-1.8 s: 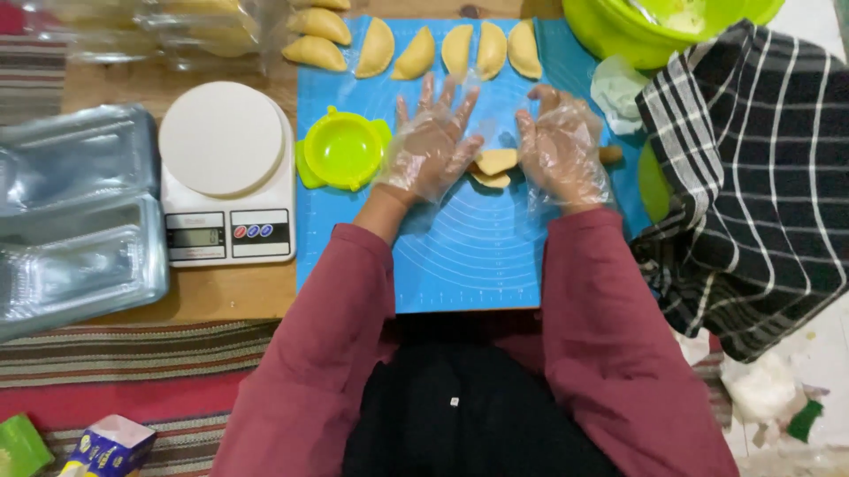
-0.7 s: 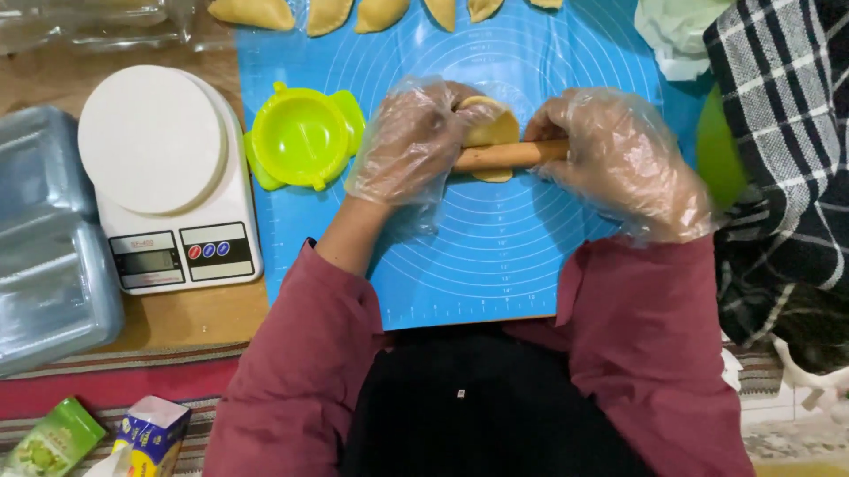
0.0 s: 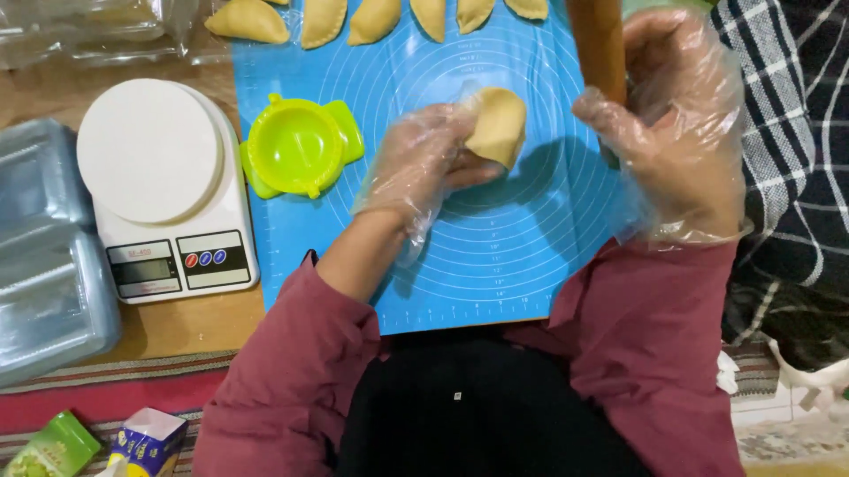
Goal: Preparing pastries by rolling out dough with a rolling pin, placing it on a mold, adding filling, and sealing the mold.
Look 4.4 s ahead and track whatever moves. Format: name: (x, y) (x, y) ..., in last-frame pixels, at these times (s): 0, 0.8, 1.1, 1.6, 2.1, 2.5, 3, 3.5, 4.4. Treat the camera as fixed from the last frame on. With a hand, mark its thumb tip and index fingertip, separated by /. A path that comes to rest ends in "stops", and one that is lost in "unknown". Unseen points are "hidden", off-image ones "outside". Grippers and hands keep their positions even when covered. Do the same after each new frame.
wooden rolling pin: (600, 53) (519, 160) (520, 174) (528, 194) (522, 168) (522, 159) (520, 142) (511, 137) (515, 109)
flat piece of dough: (496, 127) (459, 150) (470, 153) (473, 155) (474, 149) (482, 143) (476, 135) (473, 133) (478, 108)
left hand: (484, 124)/(473, 136) (408, 85)/(382, 39) (455, 111)/(436, 41) (410, 109)/(416, 57) (437, 109)/(436, 52) (436, 82)/(424, 38) (418, 64)/(419, 42) (406, 58)/(403, 29) (403, 19)/outside
right hand: (572, 101)/(616, 52) (515, 180)/(502, 147) (495, 158)/(515, 151) (513, 221)/(517, 185) (510, 142)/(510, 143) (520, 90)/(524, 74) (522, 62)/(561, 49) (525, 58)/(580, 35) (549, 13)/outside

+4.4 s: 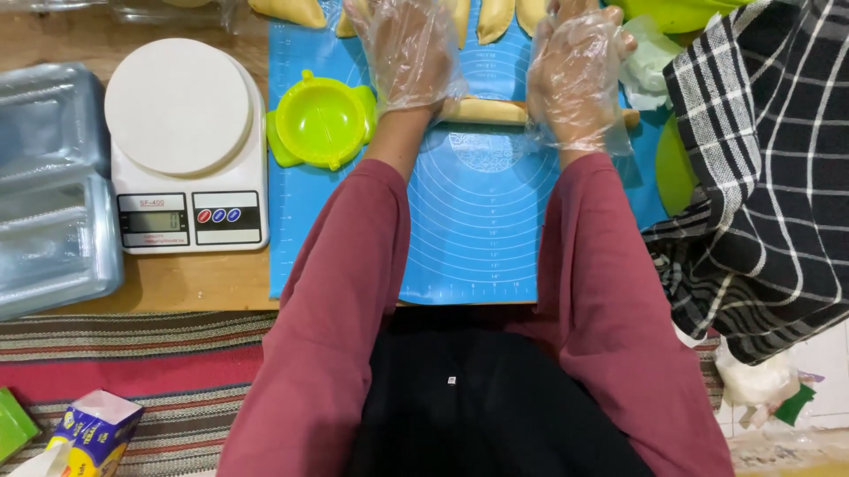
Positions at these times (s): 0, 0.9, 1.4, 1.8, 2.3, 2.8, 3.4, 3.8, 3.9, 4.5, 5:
wooden rolling pin: (523, 114) (531, 111) (520, 111) (517, 101) (524, 110) (503, 107) (535, 145) (532, 173) stops
flat piece of dough: (488, 111) (485, 113) (471, 133) (486, 129) (482, 134) (486, 123) (493, 125) (495, 137) stops
left hand: (436, 23)/outside (444, 24)/outside (444, 9)/outside (449, 66)/(446, 22) (486, 110)/(467, 104) (462, 90)/(445, 90) (455, 82)/(472, 22) (470, 134)/(463, 69) (471, 142)/(463, 76) (485, 104)/(479, 46) (484, 106)/(502, 47)
right hand: (558, 37)/(591, 11) (498, 77)/(499, 97) (495, 141)/(486, 148) (562, 75)/(565, 100) (543, 91)/(548, 115) (531, 107)/(542, 117) (529, 149)/(540, 142) (525, 178)/(538, 165) (523, 185)/(539, 174) (533, 110)/(542, 118) (510, 128)/(520, 121)

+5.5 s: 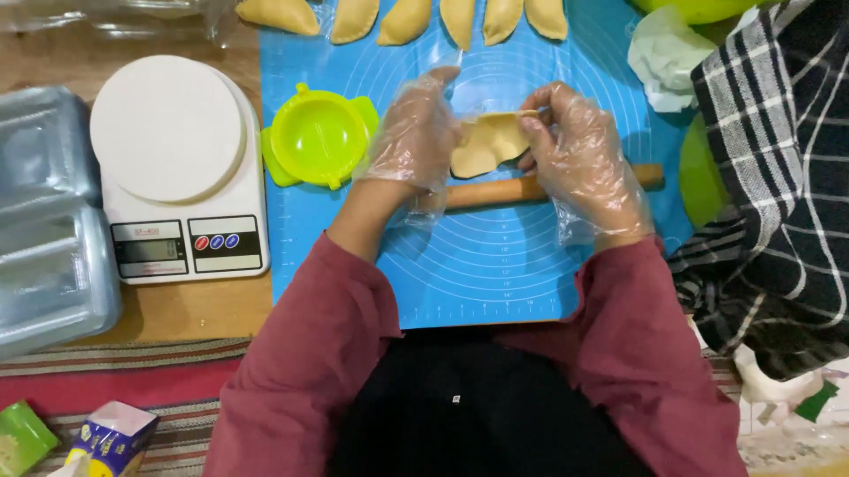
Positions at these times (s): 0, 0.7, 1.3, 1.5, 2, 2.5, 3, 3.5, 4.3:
wooden rolling pin: (533, 189) (533, 189) (510, 229) (508, 171) (517, 166) (534, 161) (533, 145) (537, 124) (550, 136)
flat piece of dough: (488, 142) (501, 158) (495, 155) (493, 154) (492, 144) (503, 152) (495, 140) (492, 118) (493, 127)
left hand: (457, 126)/(455, 68) (472, 140)/(473, 85) (466, 142)/(458, 85) (461, 127)/(454, 75) (511, 123)/(471, 64) (473, 102)/(449, 45) (465, 66)/(437, 16) (465, 40)/outside (487, 141)/(466, 117)
right hand: (525, 117)/(523, 121) (540, 137)/(540, 136) (509, 254)/(488, 230) (503, 187)/(488, 161) (502, 170)/(521, 130) (550, 108)/(556, 105) (551, 89)/(551, 85) (530, 62)/(540, 58) (506, 148)/(517, 118)

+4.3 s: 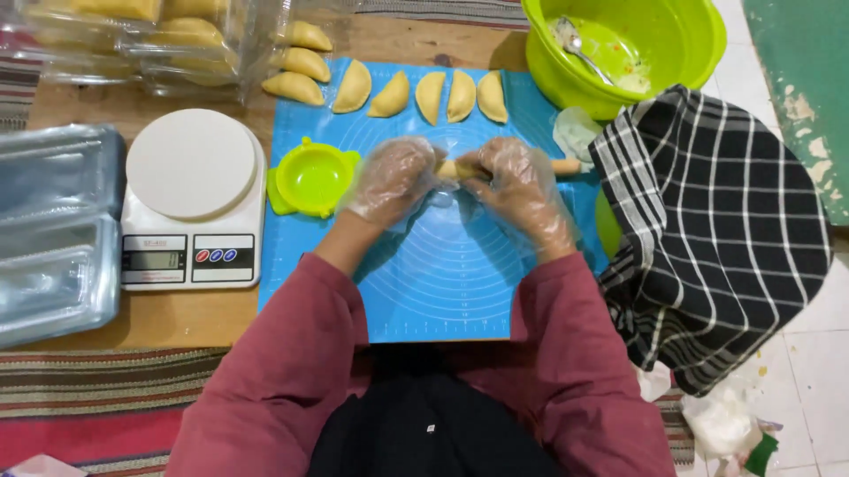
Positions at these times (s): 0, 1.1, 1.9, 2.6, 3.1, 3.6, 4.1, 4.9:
wooden rolling pin: (491, 168) (481, 151) (473, 161) (481, 176) (484, 189) (483, 202) (486, 212) (493, 240)
flat piece of dough: (454, 170) (455, 179) (449, 188) (453, 183) (460, 182) (454, 184) (457, 187) (454, 192)
left hand: (450, 183)/(434, 164) (432, 193)/(435, 189) (442, 155)/(444, 113) (446, 182)/(440, 146) (435, 219)/(449, 174) (433, 238)/(449, 193) (448, 258)/(455, 211) (443, 211)/(448, 197)
right hand: (463, 185)/(470, 163) (478, 156)/(474, 139) (472, 156)/(474, 156) (478, 162)/(491, 171) (484, 186)/(486, 185) (478, 204)/(482, 199) (481, 219)/(481, 210) (499, 252)/(490, 228)

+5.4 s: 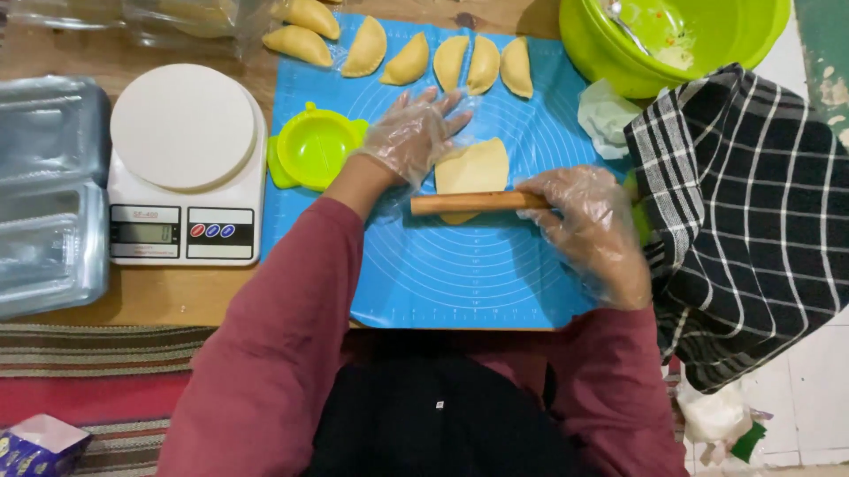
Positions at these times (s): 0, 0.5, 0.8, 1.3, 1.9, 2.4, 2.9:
wooden rolling pin: (520, 200) (505, 179) (507, 179) (500, 172) (497, 159) (498, 150) (494, 140)
left hand: (454, 145)/(471, 117) (440, 167)/(433, 156) (453, 208)/(438, 189) (445, 175)/(428, 166) (405, 157)/(413, 160) (412, 141)/(411, 146) (414, 134)/(411, 136)
right hand: (524, 212)/(519, 188) (501, 198)/(500, 167) (498, 193)/(503, 160) (498, 173)/(509, 164) (492, 127)/(508, 130) (490, 112)/(501, 117) (489, 94)/(503, 101)

